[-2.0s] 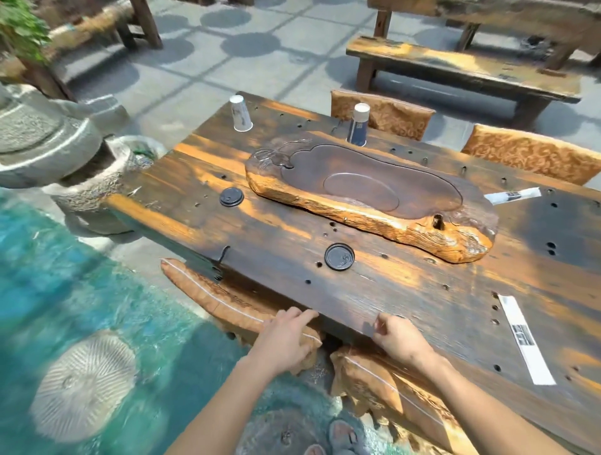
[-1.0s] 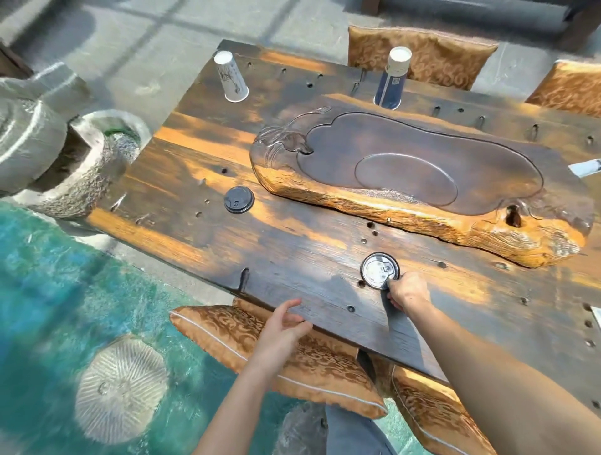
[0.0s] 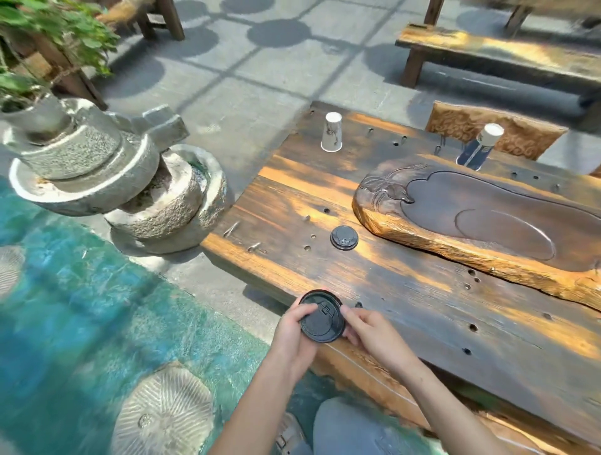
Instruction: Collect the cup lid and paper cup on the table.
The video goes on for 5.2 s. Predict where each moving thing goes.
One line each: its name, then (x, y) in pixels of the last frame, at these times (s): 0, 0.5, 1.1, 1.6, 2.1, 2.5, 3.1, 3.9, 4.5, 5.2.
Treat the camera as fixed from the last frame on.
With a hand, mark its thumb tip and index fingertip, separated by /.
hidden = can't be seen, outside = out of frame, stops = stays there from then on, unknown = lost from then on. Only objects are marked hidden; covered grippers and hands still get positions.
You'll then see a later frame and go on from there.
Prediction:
black plastic cup lid: (321, 316) (256, 262) (263, 204) (256, 183) hidden hidden hidden hidden hidden hidden
black plastic cup lid: (344, 237) (344, 237) (345, 235) (278, 164) (236, 150) (252, 129) (305, 81) (343, 64) (378, 57) (417, 72)
white paper cup: (332, 132) (332, 132) (332, 132) (332, 132) (332, 132) (332, 132) (330, 127) (352, 114) (370, 123) (386, 126)
left hand: (319, 310)/(325, 298) (241, 239)/(263, 246) (254, 185)/(273, 198) (257, 163)/(270, 181) (236, 131)/(246, 142) (253, 124)/(262, 123) (301, 73)/(311, 75) (341, 53)/(351, 61) (378, 46)/(386, 55) (419, 58)/(423, 75)
right hand: (340, 307)/(348, 337) (331, 249)/(342, 234) (346, 240)/(343, 225) (267, 164)/(283, 168) (212, 151)/(233, 149) (233, 124)/(247, 124) (323, 107)/(342, 100) (340, 93)/(345, 104) (358, 99)/(369, 112) (387, 105)/(389, 120)

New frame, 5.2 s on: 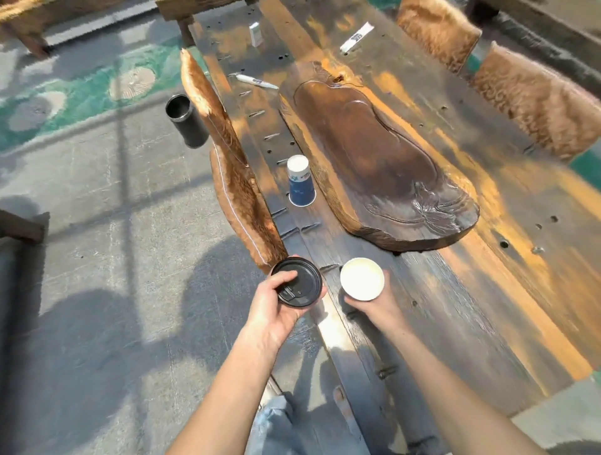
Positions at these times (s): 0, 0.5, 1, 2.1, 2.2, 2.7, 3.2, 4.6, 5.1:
black plastic cup lid: (297, 282) (254, 240) (248, 215) (225, 186) (227, 189) (262, 199) (260, 202) (181, 138) (142, 115)
white paper cup: (362, 282) (336, 249) (337, 234) (308, 220) (305, 218) (305, 218) (305, 218) (262, 178) (203, 112)
blue and white paper cup: (300, 181) (300, 181) (300, 181) (307, 177) (295, 174) (341, 192) (325, 223) (270, 171) (203, 100)
left hand: (301, 279)/(301, 265) (259, 232)/(265, 233) (253, 210)/(258, 211) (229, 180)/(235, 182) (231, 182)/(237, 184) (267, 192)/(272, 195) (265, 196)/(270, 198) (181, 130)/(192, 134) (140, 106)/(153, 113)
right hand: (345, 301)/(370, 273) (309, 259)/(342, 242) (310, 243)/(344, 232) (290, 196)/(291, 173) (291, 183)/(296, 164) (309, 203)/(349, 184) (305, 240)/(336, 212) (253, 177)/(276, 154) (190, 105)/(204, 80)

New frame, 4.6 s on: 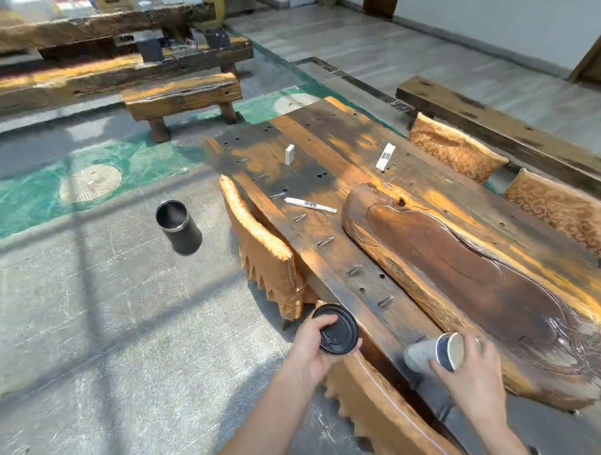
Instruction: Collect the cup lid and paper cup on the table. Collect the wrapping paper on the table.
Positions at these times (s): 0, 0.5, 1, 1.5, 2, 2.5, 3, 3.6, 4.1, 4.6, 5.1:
black plastic cup lid: (335, 329) (255, 294) (260, 202) (267, 173) (260, 167) (245, 171) (255, 166) (249, 158) (247, 145) (251, 137) (270, 143)
white paper cup: (424, 356) (320, 273) (309, 209) (317, 219) (324, 214) stops
blue and white paper cup: (447, 352) (338, 268) (315, 197) (323, 206) (330, 204) stops
long white wrapper with black label: (310, 205) (310, 205) (310, 205) (310, 205) (310, 205) (311, 206) (271, 166) (246, 166) (244, 153) (250, 144) (272, 152)
small white box: (289, 154) (289, 154) (289, 154) (289, 154) (289, 154) (289, 154) (289, 154) (289, 154) (291, 152) (282, 143) (275, 154)
left hand: (342, 323)/(342, 318) (259, 287)/(263, 286) (263, 193)/(267, 198) (274, 169)/(276, 171) (265, 163)/(268, 168) (251, 163)/(256, 174) (261, 148)/(269, 168) (249, 153)/(255, 157) (250, 143)/(252, 142) (255, 129)/(258, 135) (274, 135)/(284, 147)
right hand: (428, 364)/(456, 332) (323, 276)/(345, 248) (304, 206)/(320, 185) (307, 215)/(330, 191) (300, 184)/(308, 180) (301, 198)/(303, 199) (261, 169)/(268, 159) (252, 151)/(254, 148) (278, 147)/(285, 143) (278, 126)/(286, 123) (275, 135)/(280, 132)

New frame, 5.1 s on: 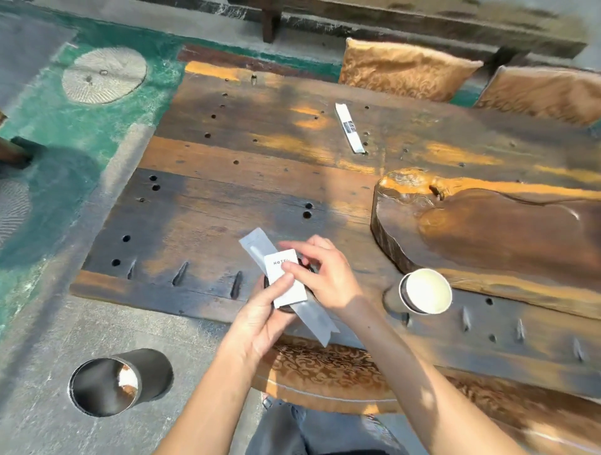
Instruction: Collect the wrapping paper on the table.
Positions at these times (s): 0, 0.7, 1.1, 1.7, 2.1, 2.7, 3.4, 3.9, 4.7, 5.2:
black plastic cup lid: (286, 284) (319, 265) (231, 258) (23, 247) outside (28, 105) outside (76, 1) outside outside
white paper cup: (397, 297) (396, 295) (320, 279) (141, 272) (124, 225) (114, 169) (70, 120) (142, 77) (197, 50) (194, 29)
blue and white paper cup: (424, 292) (414, 288) (336, 269) (132, 266) (115, 215) (101, 158) (50, 105) (129, 61) (188, 28) (183, 3)
long white wrapper with black label: (290, 286) (312, 267) (227, 259) (23, 246) outside (29, 107) (3, 53) (80, 3) outside outside
small white box: (285, 277) (306, 259) (227, 253) (43, 233) (18, 185) (49, 107) (30, 56) (99, 7) outside outside
left hand: (300, 277)/(300, 261) (328, 266)/(320, 246) (234, 256)/(234, 245) (13, 240)/(37, 225) outside/(16, 176) (20, 102)/(43, 102) outside/(20, 50) outside outside outside
right hand: (284, 264)/(279, 245) (395, 308)/(415, 267) (324, 295)/(337, 253) (125, 287)/(134, 243) (109, 235)/(118, 195) (91, 169)/(120, 143) (47, 118)/(72, 94) (125, 73)/(149, 55) (184, 39)/(204, 38) (183, 18)/(199, 14)

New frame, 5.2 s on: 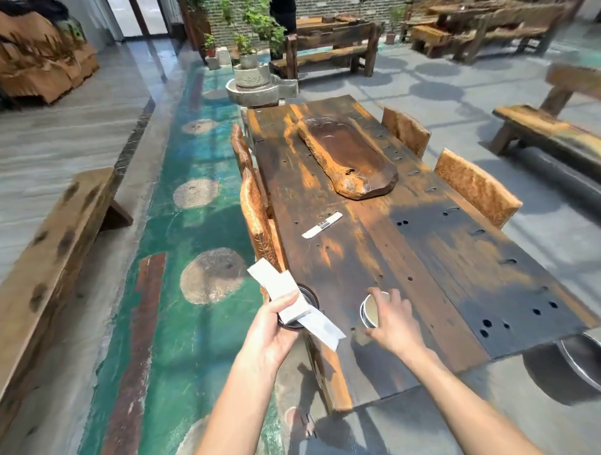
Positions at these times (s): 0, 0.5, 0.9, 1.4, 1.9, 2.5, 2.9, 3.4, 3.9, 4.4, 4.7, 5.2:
black plastic cup lid: (300, 304) (253, 250) (276, 219) (280, 192) (259, 188) (260, 187) (286, 182) (303, 191) (320, 201) (329, 204) (328, 228) hidden
white paper cup: (364, 322) (331, 268) (341, 253) (337, 254) (337, 254) (337, 254) (337, 254) (337, 254) (337, 254) (351, 259) (354, 271) (365, 309)
blue and white paper cup: (373, 311) (334, 256) (345, 239) (342, 237) (342, 237) (342, 237) (342, 237) (342, 237) (342, 237) (358, 255) (361, 269) (370, 313)
long white wrapper with black label: (296, 304) (251, 249) (274, 218) (278, 191) (256, 188) (258, 186) (290, 182) (314, 191) (323, 207) (333, 211) (332, 235) (348, 276)
small white box: (287, 296) (245, 243) (270, 211) (277, 186) (256, 183) (259, 182) (291, 178) (308, 185) (315, 200) (324, 204) (323, 227) (339, 265)
long white wrapper with black label: (322, 224) (322, 224) (322, 224) (322, 224) (323, 224) (328, 229) (309, 194) (304, 202) (308, 223) (314, 227) (316, 248) (337, 286)
left hand: (300, 298)/(295, 283) (254, 244)/(254, 240) (278, 212)/(280, 213) (282, 189)/(286, 188) (257, 182)/(266, 185) (260, 183)/(267, 182) (292, 180)/(302, 178) (307, 189)/(318, 190) (317, 205)/(325, 203) (327, 210)/(336, 206) (322, 234)/(334, 230) (334, 271)/(353, 271)
right hand: (367, 333)/(370, 293) (331, 278)/(339, 249) (339, 257)/(352, 233) (319, 248)/(353, 227) (306, 218)/(313, 219) (313, 220)/(309, 227) (295, 191)/(292, 196) (288, 196)/(290, 198) (329, 240)/(359, 222) (344, 261)/(367, 247) (345, 276)/(372, 263) (348, 318)/(390, 306)

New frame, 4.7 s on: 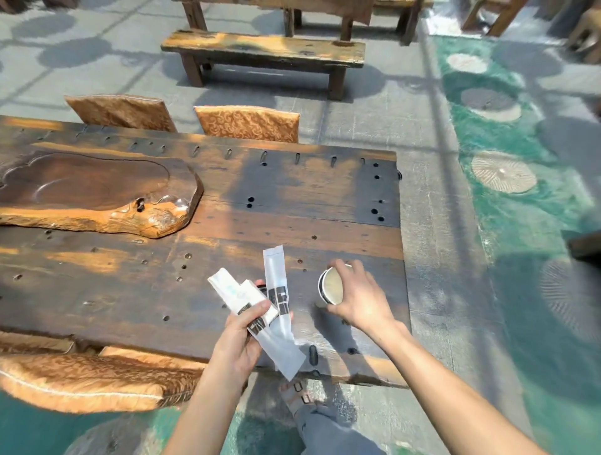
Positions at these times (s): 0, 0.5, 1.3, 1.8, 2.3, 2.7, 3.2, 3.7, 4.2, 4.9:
white paper cup: (320, 292) (406, 315) (581, 267) outside (566, 136) (515, 106) (466, 90) (425, 106) (391, 157) hidden
blue and white paper cup: (332, 285) (427, 315) outside outside (589, 128) (536, 98) (483, 79) (438, 97) (395, 151) (383, 180)
long white wrapper with black label: (277, 295) (369, 312) (561, 258) (583, 214) (542, 137) (495, 112) (447, 95) (410, 106) (386, 156) hidden
small white box: (256, 299) (347, 314) (539, 259) (564, 213) (528, 137) (484, 112) (441, 97) (406, 107) (384, 157) hidden
long white wrapper with black label: (254, 320) (335, 329) (503, 276) (534, 237) (509, 162) (472, 135) (434, 117) (403, 124) (384, 168) (374, 182)
left hand: (271, 308)/(266, 287) (365, 329)/(354, 301) (568, 271)/(541, 251) (591, 221)/(563, 205) (545, 139)/(527, 134) (498, 113)/(484, 110) (453, 95)/(438, 97) (416, 107)/(408, 110) (389, 157)/(381, 158) (377, 174)/(377, 178)
right hand: (328, 308)/(331, 270) (418, 342)/(430, 291) outside outside (572, 141)/(586, 114) (522, 109)/(532, 87) (481, 90)/(478, 70) (438, 105)/(434, 89) (399, 156)/(392, 147) (390, 182)/(378, 175)

